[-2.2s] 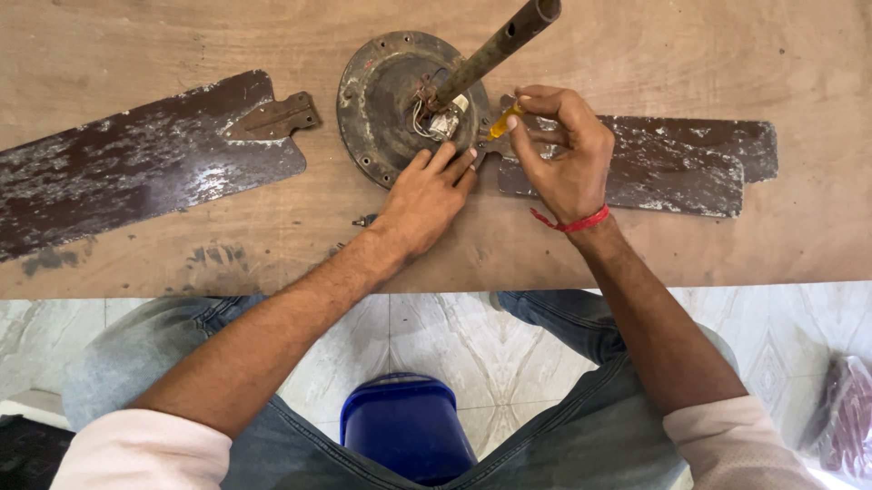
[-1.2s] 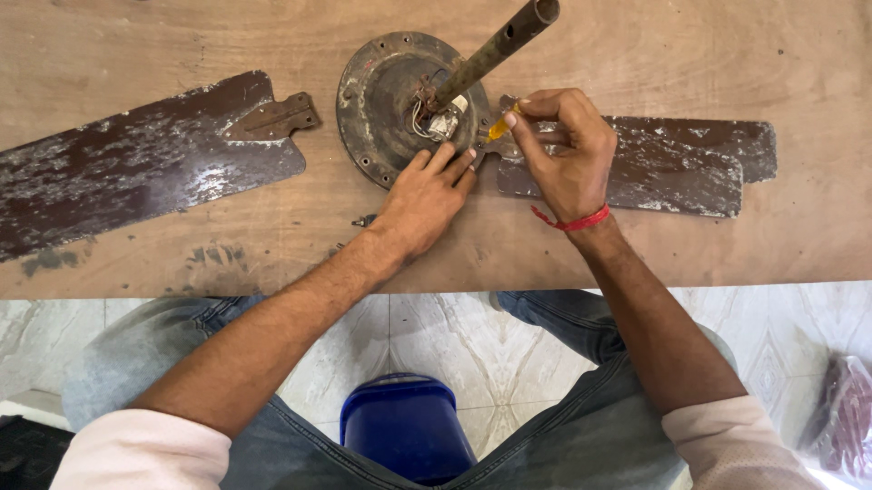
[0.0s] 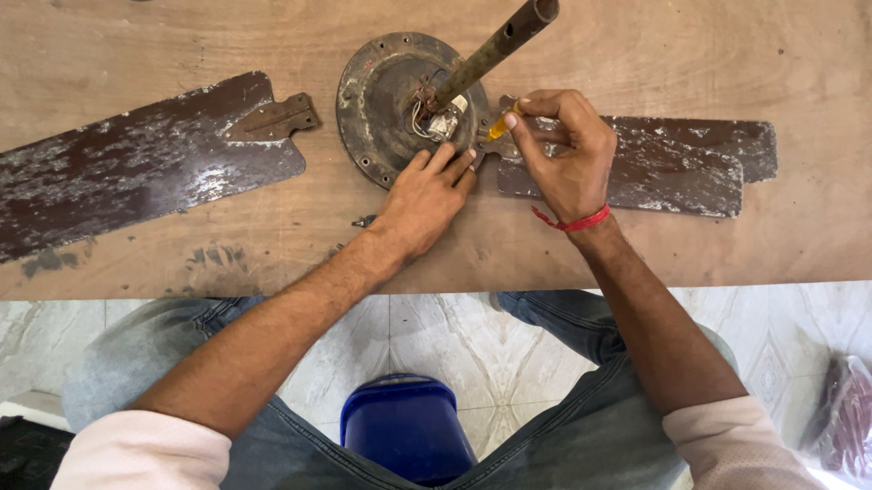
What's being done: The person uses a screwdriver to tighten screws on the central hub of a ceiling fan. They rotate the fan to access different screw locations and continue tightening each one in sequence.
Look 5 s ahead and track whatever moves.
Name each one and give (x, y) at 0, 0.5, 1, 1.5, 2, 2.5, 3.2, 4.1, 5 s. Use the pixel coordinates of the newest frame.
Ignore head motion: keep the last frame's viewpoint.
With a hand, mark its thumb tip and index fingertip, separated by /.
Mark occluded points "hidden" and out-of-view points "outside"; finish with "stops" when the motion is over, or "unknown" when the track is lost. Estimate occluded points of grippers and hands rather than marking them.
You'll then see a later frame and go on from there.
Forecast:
right hand: (513, 116)/(523, 108) (516, 112)/(522, 105) (515, 112)/(523, 108) (515, 114)/(524, 107) (520, 113)/(526, 104) (515, 117)/(525, 113) (519, 117)/(526, 113) (511, 124)/(522, 115) (523, 142)/(511, 129)

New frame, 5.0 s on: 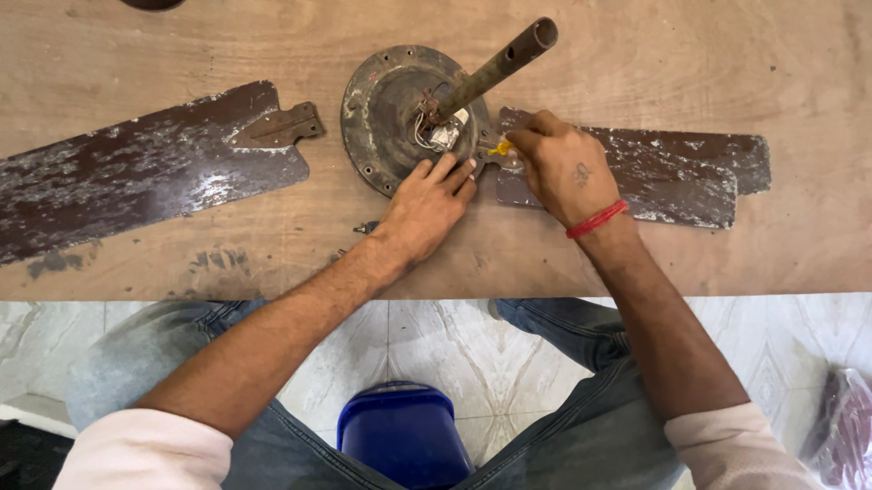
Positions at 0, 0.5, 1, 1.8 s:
left hand: (449, 207)/(465, 180) (437, 205)/(466, 180) (446, 207)/(389, 63) (448, 206)/(401, 70)
right hand: (522, 148)/(511, 136) (522, 144)/(511, 132) (504, 159)/(502, 144) (516, 154)/(528, 151)

